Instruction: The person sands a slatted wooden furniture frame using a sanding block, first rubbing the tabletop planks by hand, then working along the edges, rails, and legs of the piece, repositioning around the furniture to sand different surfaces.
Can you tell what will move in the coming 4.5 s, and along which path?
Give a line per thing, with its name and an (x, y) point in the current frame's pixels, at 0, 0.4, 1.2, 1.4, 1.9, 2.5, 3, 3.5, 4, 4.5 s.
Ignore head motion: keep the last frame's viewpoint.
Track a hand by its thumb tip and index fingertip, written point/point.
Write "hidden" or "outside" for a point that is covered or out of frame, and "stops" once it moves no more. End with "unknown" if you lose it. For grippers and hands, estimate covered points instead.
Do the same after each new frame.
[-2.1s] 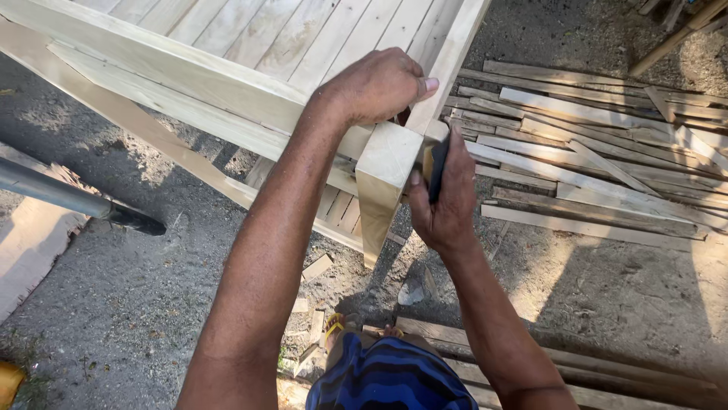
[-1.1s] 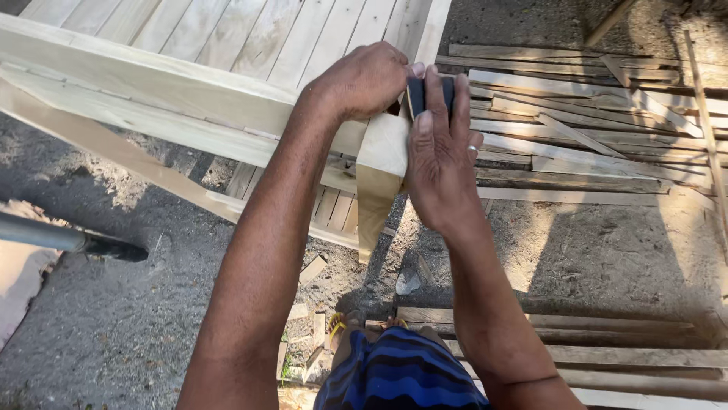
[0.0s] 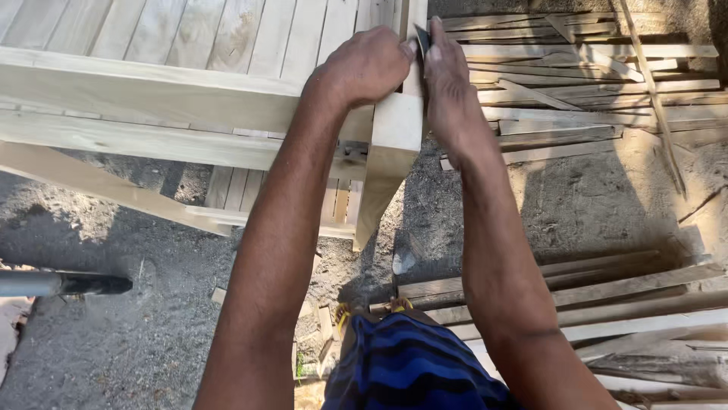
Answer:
black folded sandpaper pad: (423, 48) (424, 75) (433, 63) (433, 99) (445, 124) (430, 146) (433, 132) (406, 202) (400, 221) (400, 193)
left hand: (413, 43)/(394, 81) (416, 38)/(393, 79) (409, 40)/(381, 77) (407, 37)/(380, 75) (405, 38)/(379, 79) (404, 42)/(381, 81) (406, 38)/(381, 75) (411, 37)/(384, 68) (402, 37)/(382, 78) (400, 35)/(384, 74)
right hand: (433, 68)/(428, 36) (433, 76)/(427, 36) (442, 85)/(448, 40) (444, 99)/(451, 50) (426, 133)/(460, 85) (428, 149)/(455, 81) (425, 134)/(448, 80) (401, 181)/(429, 139) (385, 194)/(405, 160) (390, 201)/(414, 163)

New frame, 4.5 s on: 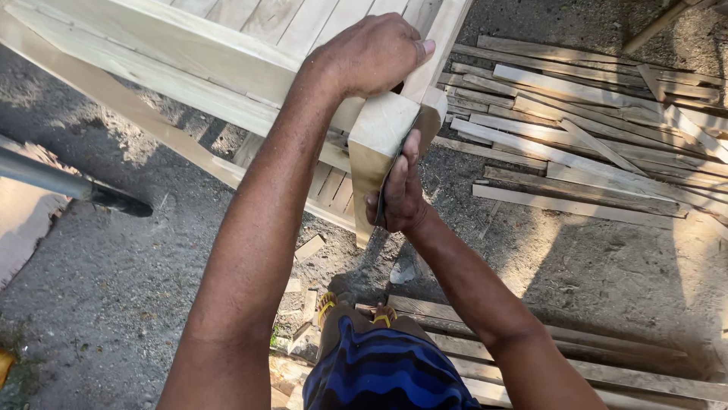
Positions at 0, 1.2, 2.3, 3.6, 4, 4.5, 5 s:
black folded sandpaper pad: (382, 199) (389, 184) (390, 188) (377, 192) (370, 194) (386, 176) (474, 135)
left hand: (427, 41)/(404, 77) (427, 40)/(412, 54) (430, 35)/(415, 43) (436, 30)/(422, 47) (434, 37)/(411, 72) (436, 38)/(411, 74) (440, 34)/(406, 73)
right hand: (373, 204)/(401, 173) (375, 194)/(398, 160) (388, 185)/(409, 144) (372, 191)/(399, 164) (370, 185)/(393, 161) (391, 179)/(422, 154) (477, 128)/(479, 110)

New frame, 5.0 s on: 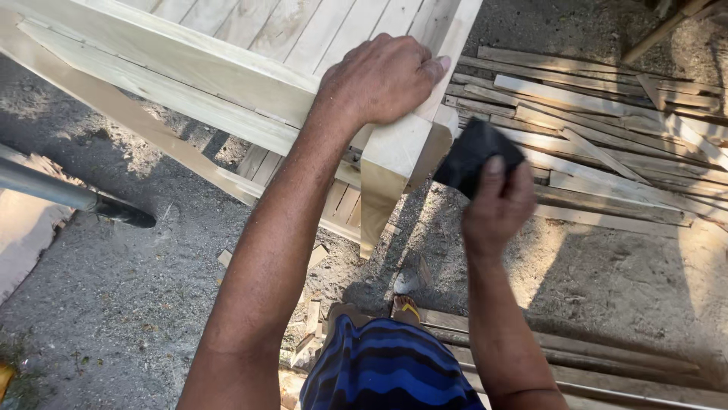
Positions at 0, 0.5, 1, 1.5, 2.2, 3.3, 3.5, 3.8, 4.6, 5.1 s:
black folded sandpaper pad: (478, 157) (435, 159) (476, 163) (427, 201) (409, 210) (438, 105) (480, 29) (456, 44) outside outside
left hand: (444, 60)/(409, 96) (452, 63)/(411, 103) (450, 63)/(413, 87) (465, 120)/(430, 53) (460, 123)/(428, 51) (460, 149)/(400, 103) (470, 151)/(402, 107) (466, 143)/(403, 109) (478, 144)/(404, 115) (489, 146)/(414, 109)
right hand: (481, 151)/(482, 133) (445, 143)/(469, 122) (458, 161)/(460, 158) (420, 207)/(431, 176) (407, 209)/(414, 181) (457, 119)/(451, 97) (474, 53)/(452, 37) (467, 40)/(439, 28) (466, 18)/outside (485, 25)/(479, 11)

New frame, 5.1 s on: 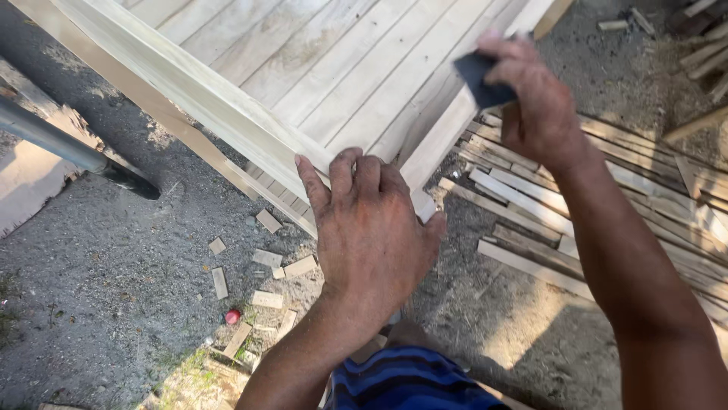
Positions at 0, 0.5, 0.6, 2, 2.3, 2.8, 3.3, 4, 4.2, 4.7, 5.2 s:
black folded sandpaper pad: (487, 77) (449, 106) (422, 136) hidden (424, 102) (492, 3) (478, 12) outside (487, 16) outside outside
left hand: (440, 225)/(378, 176) (428, 219)/(367, 174) (425, 218)/(366, 170) (406, 221)/(360, 177) (390, 221)/(343, 172) (431, 83)/(422, 52) (421, 87)/(421, 72) (424, 80)/(432, 68) (409, 87)/(418, 77) (508, 0)/outside outside
right hand: (466, 108)/(458, 98) (435, 130)/(418, 102) (415, 167)/(405, 126) (535, 15)/outside (437, 126)/(424, 77) (494, 31)/outside (484, 30)/outside outside (504, 18)/outside outside outside

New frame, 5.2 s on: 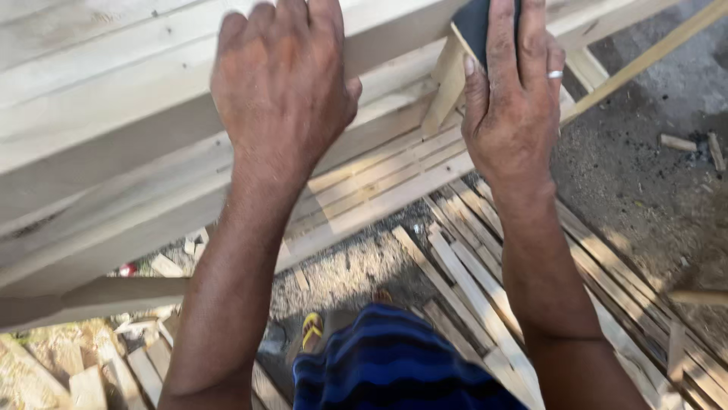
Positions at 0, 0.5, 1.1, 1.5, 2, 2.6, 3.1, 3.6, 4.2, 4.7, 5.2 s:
black folded sandpaper pad: (478, 28) (486, 5) outside outside outside (479, 16) outside outside outside outside outside
left hand: (342, 73)/(307, 31) (335, 73)/(310, 39) (329, 66)/(315, 47) (345, 87)/(312, 57) (347, 88)/(308, 50) (341, 90)/(302, 48) (340, 90)/(302, 40) (340, 85)/(308, 46) (331, 67)/(316, 42) (325, 66)/(317, 48) (326, 70)/(311, 47)

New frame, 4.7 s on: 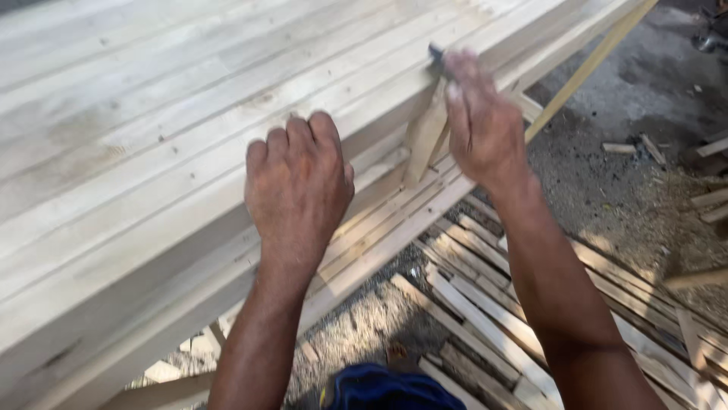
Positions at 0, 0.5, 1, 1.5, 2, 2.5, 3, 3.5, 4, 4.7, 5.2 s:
black folded sandpaper pad: (440, 61) (434, 63) (439, 94) (468, 64) (445, 114) (465, 80) (427, 137) (469, 77) (434, 122) (438, 132) (437, 126)
left hand: (321, 160)/(314, 149) (322, 163)/(308, 148) (340, 171)/(312, 146) (339, 174)/(309, 151) (337, 172)/(309, 149) (337, 174)/(307, 148) (334, 172)/(307, 151) (335, 174)/(306, 147) (331, 178)/(297, 134) (321, 173)/(287, 142) (318, 168)/(283, 136)
right hand: (446, 99)/(442, 60) (439, 110)/(436, 71) (440, 117)/(459, 78) (434, 118)/(458, 87) (428, 131)/(456, 100) (427, 133)/(456, 106) (415, 140)/(447, 116) (426, 133)/(458, 106) (418, 138)/(450, 114) (429, 142)/(431, 121) (435, 137)/(456, 109)

